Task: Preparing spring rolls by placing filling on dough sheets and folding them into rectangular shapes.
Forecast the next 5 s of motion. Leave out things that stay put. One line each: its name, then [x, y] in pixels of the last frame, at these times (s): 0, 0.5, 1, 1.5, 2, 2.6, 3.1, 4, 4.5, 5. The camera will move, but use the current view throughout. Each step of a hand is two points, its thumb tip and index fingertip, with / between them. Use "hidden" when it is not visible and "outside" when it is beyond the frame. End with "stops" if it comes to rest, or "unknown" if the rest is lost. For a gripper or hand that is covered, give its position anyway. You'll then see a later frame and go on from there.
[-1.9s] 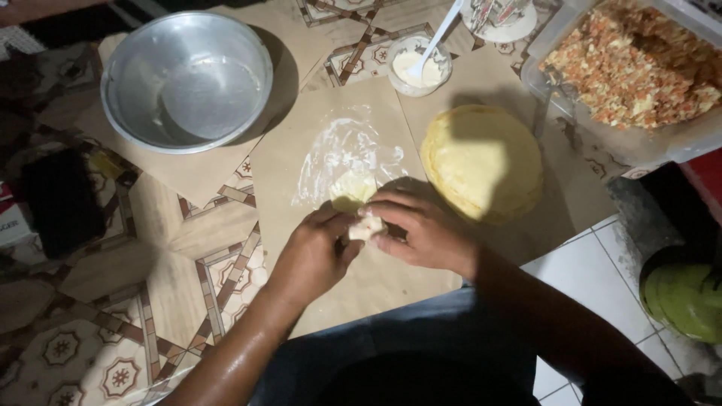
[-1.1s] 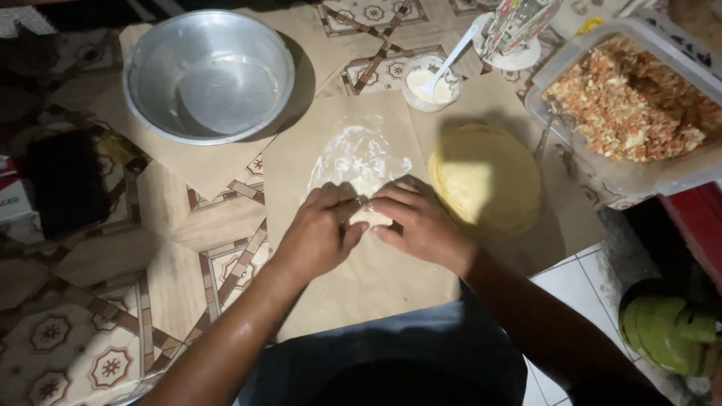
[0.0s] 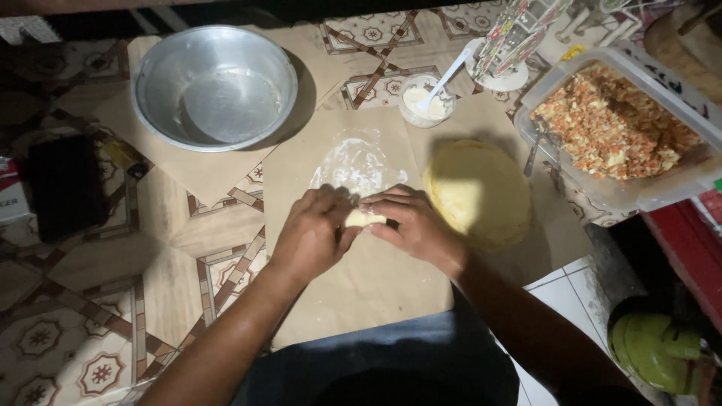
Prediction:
rolled spring roll: [363, 218] [363, 209] [364, 205] [365, 194] [358, 192] [346, 184] [342, 178] outside outside outside
left hand: [360, 228]/[357, 205] [359, 221]/[359, 197] [356, 221]/[357, 193] [357, 208]/[352, 178] [346, 199]/[347, 166] [331, 235]/[323, 186] [332, 234]/[315, 167] [314, 177]/[313, 150] [307, 163]/[314, 147] [314, 171]/[316, 146]
right hand: [364, 224]/[365, 214] [363, 220]/[363, 203] [369, 218]/[365, 195] [367, 206]/[364, 191] [367, 203]/[360, 185] [356, 201]/[345, 178] [353, 168]/[349, 154] outside outside unknown

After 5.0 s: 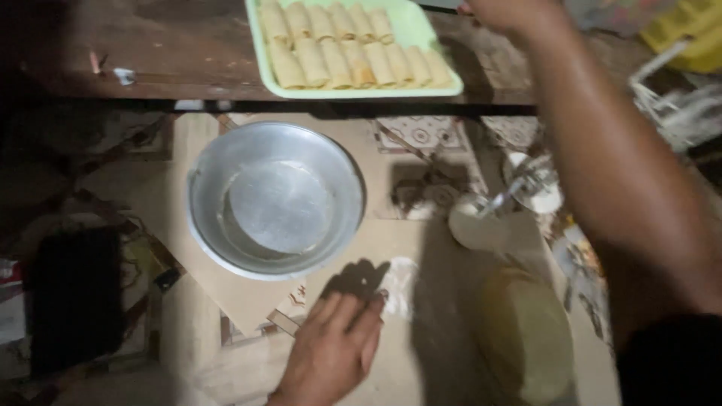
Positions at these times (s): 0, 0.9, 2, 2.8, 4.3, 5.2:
left hand: [380, 322]/[385, 294] [526, 286]/[532, 270] [511, 373]/[522, 363] [517, 380]/[521, 367] [524, 365]/[525, 368] [526, 291]/[525, 276]

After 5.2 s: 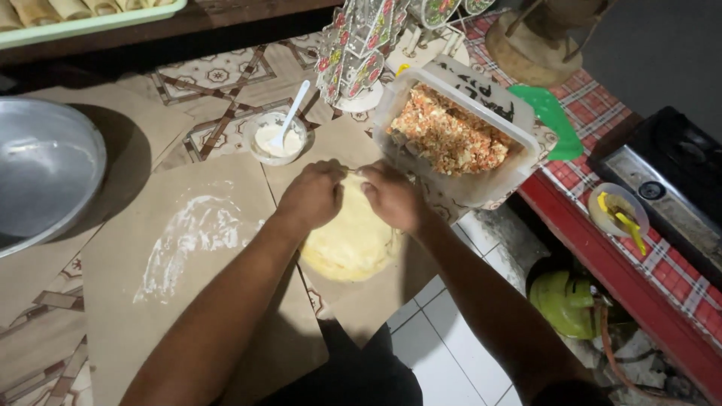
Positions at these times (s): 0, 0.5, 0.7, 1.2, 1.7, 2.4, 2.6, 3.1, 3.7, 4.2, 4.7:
thin yellow dough sheet: [351, 231] [354, 228] [352, 227] [352, 227] [349, 227] [346, 229] [346, 228] [340, 223] [335, 229] stops
left hand: [345, 187]/[346, 174] [350, 176]/[359, 165] [353, 173]/[360, 167] [353, 171]/[358, 166] [353, 167]/[363, 162] [349, 174]/[360, 153] [333, 189]/[345, 160] [299, 183]/[311, 166] [319, 195]/[319, 170] [329, 180]/[333, 182] [330, 178]/[334, 175]
right hand: [364, 185]/[361, 171] [373, 181]/[373, 172] [377, 174]/[376, 167] [381, 174]/[380, 160] [378, 179]/[381, 162] [354, 178]/[361, 163] [362, 170]/[360, 167] [354, 152]/[356, 153] [337, 168]/[338, 173] [340, 181]/[331, 170] [360, 178]/[356, 170]

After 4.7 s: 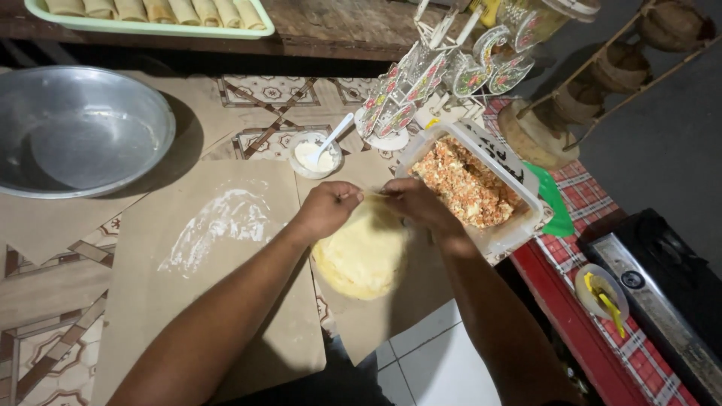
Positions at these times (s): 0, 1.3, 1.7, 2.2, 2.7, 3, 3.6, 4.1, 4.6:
thin yellow dough sheet: [360, 242] [361, 239] [377, 237] [392, 259] [213, 233] [190, 291] [220, 325] [214, 326] [222, 323]
left hand: [362, 197]/[365, 196] [342, 196]/[346, 192] [354, 210]/[363, 201] [342, 226]/[362, 207] [145, 210]/[184, 171] [138, 374]/[180, 324] [192, 279]/[184, 263] [186, 257]/[189, 233] [195, 271]/[195, 254]
right hand: [383, 205]/[381, 197] [393, 192]/[391, 196] [431, 220]/[418, 209] [455, 229]/[441, 214] [298, 200]/[286, 195] [280, 325]/[265, 315] [255, 266]/[255, 250] [252, 256]/[248, 248] [255, 253]/[249, 240]

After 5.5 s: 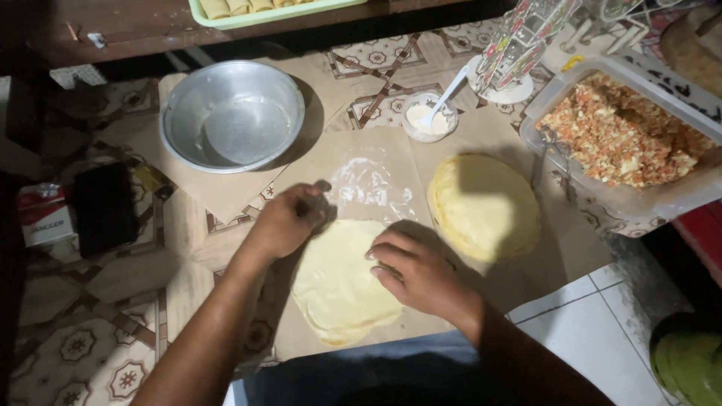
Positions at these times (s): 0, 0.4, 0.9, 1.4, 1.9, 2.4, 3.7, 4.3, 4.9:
metal fork: [539, 164] [539, 164] [539, 164] [539, 164] [539, 164] [539, 164] [539, 164] [524, 173] [576, 116]
metal spoon: [567, 180] [567, 180] [567, 180] [567, 180] [567, 180] [567, 180] hidden hidden [571, 118]
left hand: [327, 217]/[325, 199] [330, 231]/[324, 222] [327, 236]/[327, 222] [311, 211]/[313, 207] [339, 219]/[342, 222] [337, 227]/[345, 212] [355, 226]/[354, 211] [529, 166]/[529, 169] [557, 125]/[561, 124]
right hand: [373, 268]/[373, 260] [388, 276]/[387, 267] [393, 296]/[389, 288] [393, 297]/[390, 289] [389, 299]/[385, 291] [389, 302]/[384, 294] [484, 226]/[478, 205] [564, 189]/[580, 162] [560, 151]/[569, 129]

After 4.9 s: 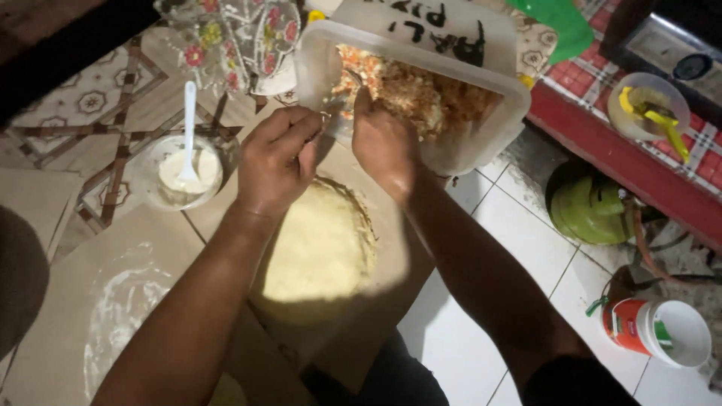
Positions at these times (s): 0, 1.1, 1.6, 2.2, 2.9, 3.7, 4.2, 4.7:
metal fork: [328, 114] outside outside outside outside outside outside outside
metal spoon: [358, 82] [284, 247] outside outside outside outside outside outside
left hand: [316, 131]/[326, 123] outside outside outside outside outside outside outside
right hand: [368, 124]/[366, 94] [346, 234]/[351, 233] outside outside outside outside outside outside

